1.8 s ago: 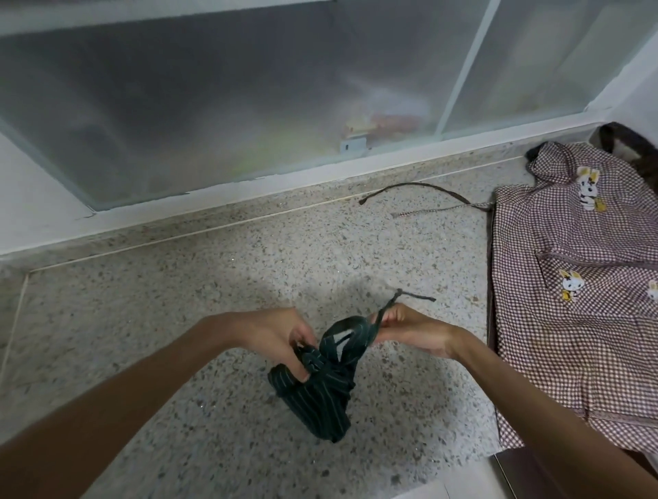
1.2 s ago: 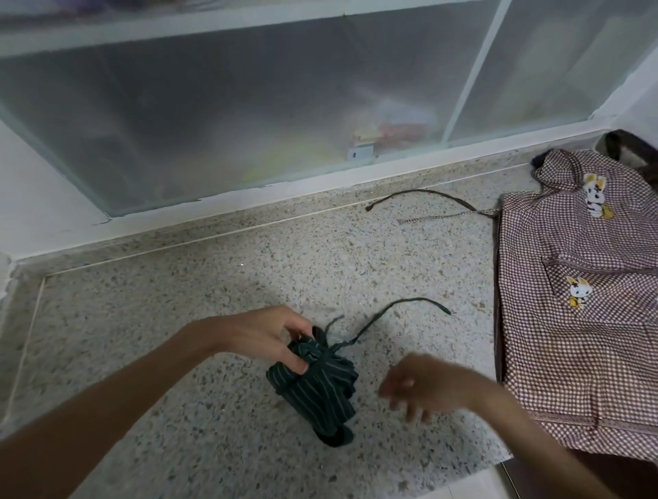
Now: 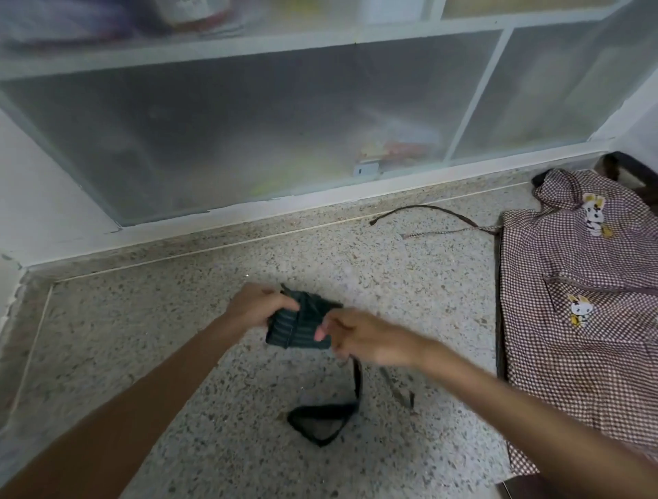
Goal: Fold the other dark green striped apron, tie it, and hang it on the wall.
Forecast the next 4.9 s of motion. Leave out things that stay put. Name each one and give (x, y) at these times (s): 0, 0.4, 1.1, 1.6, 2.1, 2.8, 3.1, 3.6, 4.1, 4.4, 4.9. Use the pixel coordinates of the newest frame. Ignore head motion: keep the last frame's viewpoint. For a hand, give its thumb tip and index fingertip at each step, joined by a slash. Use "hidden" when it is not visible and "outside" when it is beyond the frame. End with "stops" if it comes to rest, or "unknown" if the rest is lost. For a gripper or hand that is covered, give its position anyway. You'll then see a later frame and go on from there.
dark green striped apron: (300, 321) (322, 291) (310, 395) (302, 394) (298, 390) (313, 325) (308, 330) (306, 330) (308, 335) (305, 335) (301, 336)
left hand: (305, 308)/(296, 309) (312, 277)/(319, 276) (313, 389)/(323, 363) (305, 382)/(309, 367) (303, 376)/(305, 362) (302, 315)/(298, 330) (301, 326)/(299, 308) (306, 311)/(312, 304) (299, 321)/(308, 313) (300, 332)/(308, 324) (300, 326)/(305, 321)
right hand: (324, 323)/(313, 339) (328, 380)/(321, 396) (353, 333)/(346, 335) (384, 351)/(375, 360) (328, 344)/(334, 361) (315, 305)/(317, 312) (307, 320)/(308, 316) (308, 322)/(309, 318) (314, 327)/(313, 332) (298, 337)/(309, 341) (306, 319)/(316, 325)

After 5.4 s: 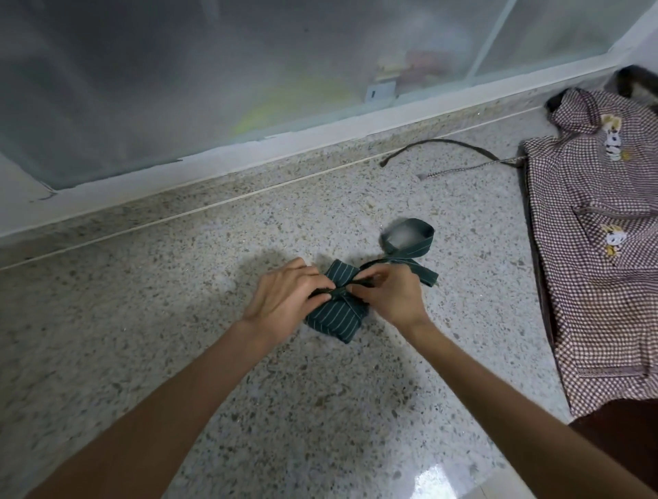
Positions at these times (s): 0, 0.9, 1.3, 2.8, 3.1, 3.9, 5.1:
dark green striped apron: (338, 303) (338, 305) (336, 303) (333, 314) (340, 316) (605, 252) outside
left hand: (332, 294)/(337, 282) (330, 295)/(335, 282) (325, 302)/(333, 292) (358, 282)/(337, 257) (380, 292)/(363, 273) outside unknown
right hand: (348, 285)/(350, 282) (335, 306)/(342, 300) (357, 321)/(361, 315) (397, 276)/(381, 258) (418, 261)/(412, 270) unknown

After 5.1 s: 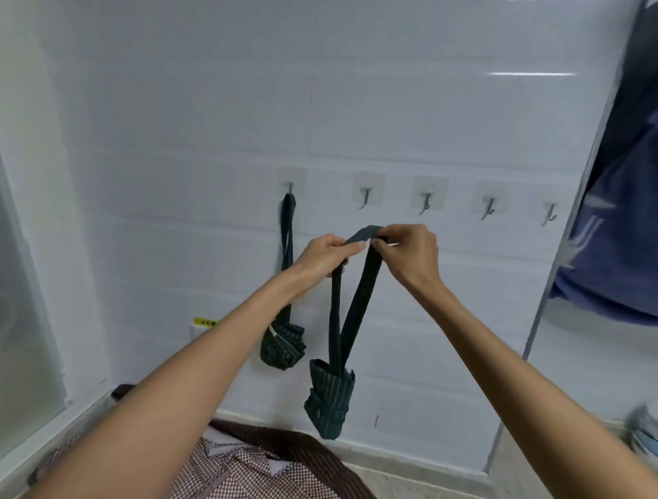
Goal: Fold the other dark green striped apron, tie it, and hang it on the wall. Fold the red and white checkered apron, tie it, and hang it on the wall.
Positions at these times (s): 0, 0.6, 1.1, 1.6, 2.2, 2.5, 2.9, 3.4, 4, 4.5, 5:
dark green striped apron: (330, 397) (357, 339) (352, 353) (347, 353) (339, 353) (342, 356) (351, 357) hidden hidden hidden hidden
red and white checkered apron: (236, 475) (236, 475) (236, 475) (236, 475) (236, 475) (236, 475) (236, 475) outside outside outside outside
left hand: (362, 243)/(354, 252) (360, 197)/(353, 196) (348, 249)/(353, 246) (344, 350)/(338, 336) (337, 345)/(327, 323) (338, 352)/(330, 330) (228, 416)/(235, 406) (88, 482)/(91, 471) (104, 468)/(101, 458) outside outside
right hand: (377, 239)/(371, 235) (376, 196)/(375, 190) (372, 235)/(372, 221) (355, 371)/(363, 343) (347, 367)/(353, 334) (354, 363)/(360, 335) (301, 438)/(293, 438) (199, 441)/(196, 437) (160, 425)/(161, 428) outside outside

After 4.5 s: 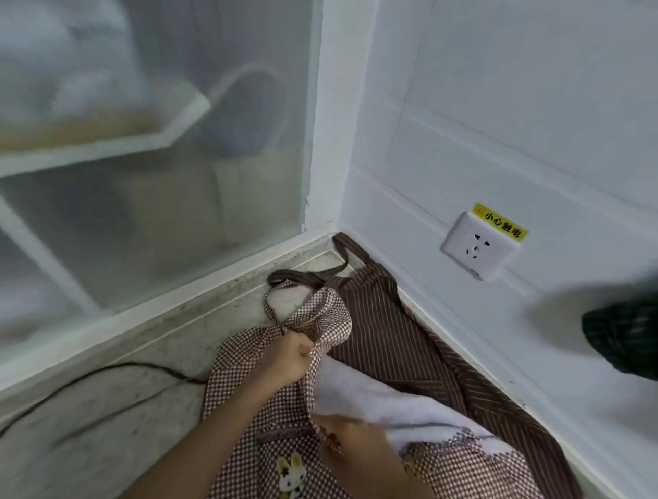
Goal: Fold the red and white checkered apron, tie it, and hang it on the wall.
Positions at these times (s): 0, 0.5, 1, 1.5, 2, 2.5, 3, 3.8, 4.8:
left hand: (311, 358)/(316, 358) outside/(195, 477) outside unknown
right hand: (316, 430)/(303, 402) outside/(256, 420) outside unknown

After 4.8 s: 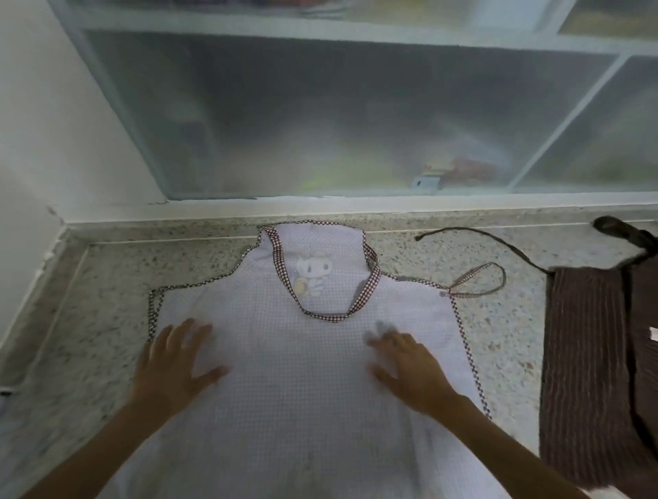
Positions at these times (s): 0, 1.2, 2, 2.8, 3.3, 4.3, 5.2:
red and white checkered apron: (308, 391) (327, 405) (315, 422) (414, 410) (417, 408) (388, 409) (401, 439)
left hand: (228, 366)/(208, 326) (194, 322)/(191, 315) (171, 306)/(176, 306) (468, 314)/(442, 317) (385, 365)/(358, 311) (380, 438)/(356, 373) outside/(337, 408)
right hand: (371, 363)/(368, 339) (164, 393)/(202, 395) (209, 429)/(218, 410) outside/(512, 493) (462, 389)/(468, 357) (478, 471)/(504, 469) outside/(494, 498)

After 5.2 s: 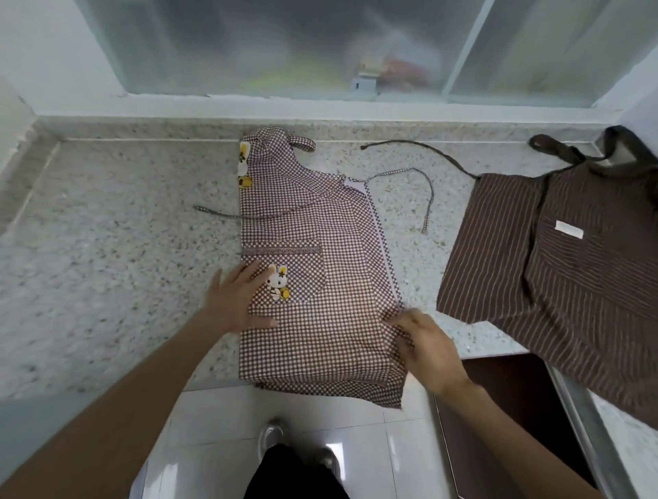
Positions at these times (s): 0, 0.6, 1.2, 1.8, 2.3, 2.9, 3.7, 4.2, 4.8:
red and white checkered apron: (317, 278) (304, 266) (307, 256) (312, 257) (312, 261) (307, 276) (304, 265) (296, 231) (307, 237)
left hand: (286, 324)/(270, 263) (257, 305)/(246, 273) (278, 369)/(275, 352) (250, 350)/(245, 352) (261, 332)/(254, 334) (283, 312)/(273, 288) (254, 159)/(248, 165) (275, 181)/(281, 173) (282, 154)/(278, 150)
right hand: (398, 337)/(389, 321) (353, 310)/(348, 284) (357, 339)/(342, 319) (332, 360)/(335, 311) (366, 325)/(361, 308) (346, 318)/(349, 311) (320, 182)/(317, 175) (325, 103)/(323, 106) (314, 155)/(307, 150)

